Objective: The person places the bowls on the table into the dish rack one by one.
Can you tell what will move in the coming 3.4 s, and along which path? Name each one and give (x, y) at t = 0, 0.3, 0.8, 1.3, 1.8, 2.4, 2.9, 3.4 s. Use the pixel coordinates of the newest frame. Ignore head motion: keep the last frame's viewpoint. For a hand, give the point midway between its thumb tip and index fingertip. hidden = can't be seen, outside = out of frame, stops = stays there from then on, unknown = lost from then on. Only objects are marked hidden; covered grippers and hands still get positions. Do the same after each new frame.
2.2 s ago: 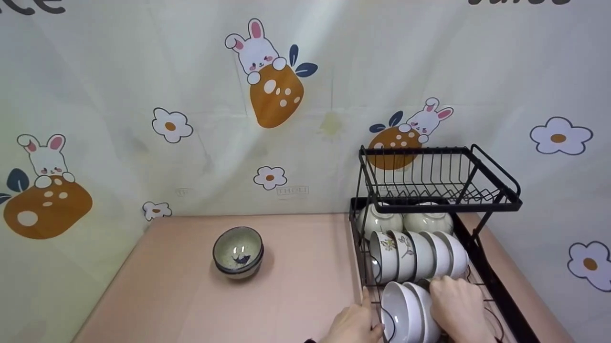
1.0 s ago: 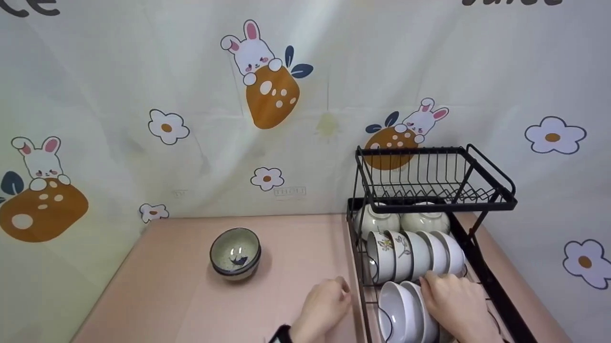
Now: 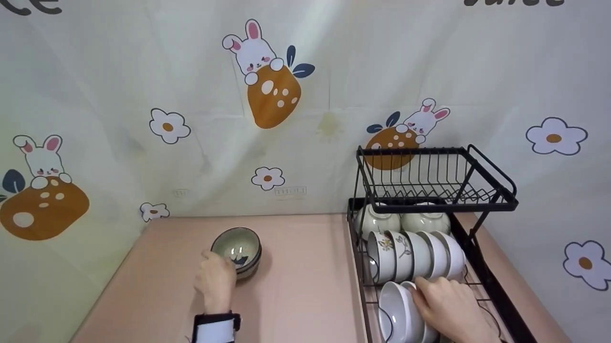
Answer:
green speckled bowl with blue fish: (237, 249) (236, 249) (236, 249) (234, 239) (259, 234) (339, 260) (375, 283) (396, 294)
left hand: (213, 261) (212, 268) (212, 263) (208, 252) (232, 244) (311, 259) (345, 276) (363, 285)

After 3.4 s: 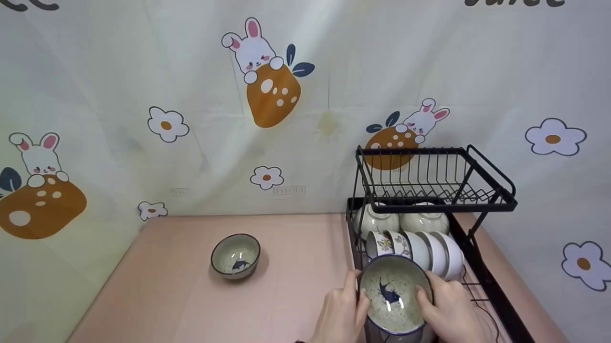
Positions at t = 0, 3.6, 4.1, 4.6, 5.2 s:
green speckled bowl with blue fish: (394, 294) (454, 308) (453, 308) (455, 314) hidden
right hand: (414, 286) (458, 290) (456, 297) (442, 290) (429, 286)

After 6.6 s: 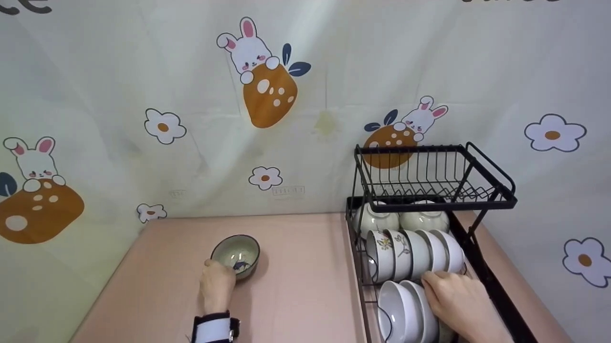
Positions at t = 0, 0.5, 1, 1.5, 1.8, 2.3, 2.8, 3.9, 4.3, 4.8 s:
green speckled bowl with blue fish: (236, 257) (236, 257) (241, 246) (267, 242) (296, 247) (347, 271) (375, 284) (397, 297) (406, 287) (465, 263)
left hand: (213, 271) (211, 270) (215, 260) (239, 250) (267, 247) (320, 264) (346, 277) (366, 281) (371, 284) (364, 296)
right hand: (423, 288) (425, 288) (424, 287) (421, 287) (420, 285) (407, 276) (399, 279) (415, 282) (427, 272) (492, 254)

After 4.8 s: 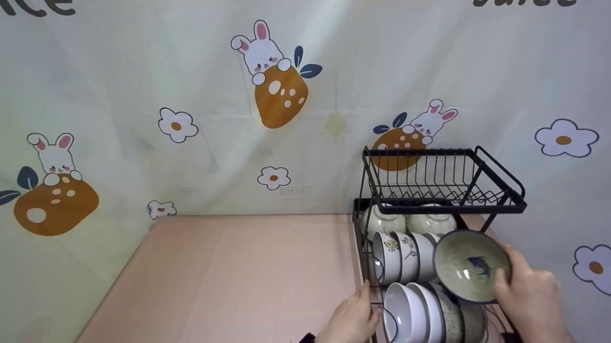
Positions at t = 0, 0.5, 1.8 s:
green speckled bowl with blue fish: (473, 267) (508, 292) hidden
right hand: (501, 258) (522, 274) unknown

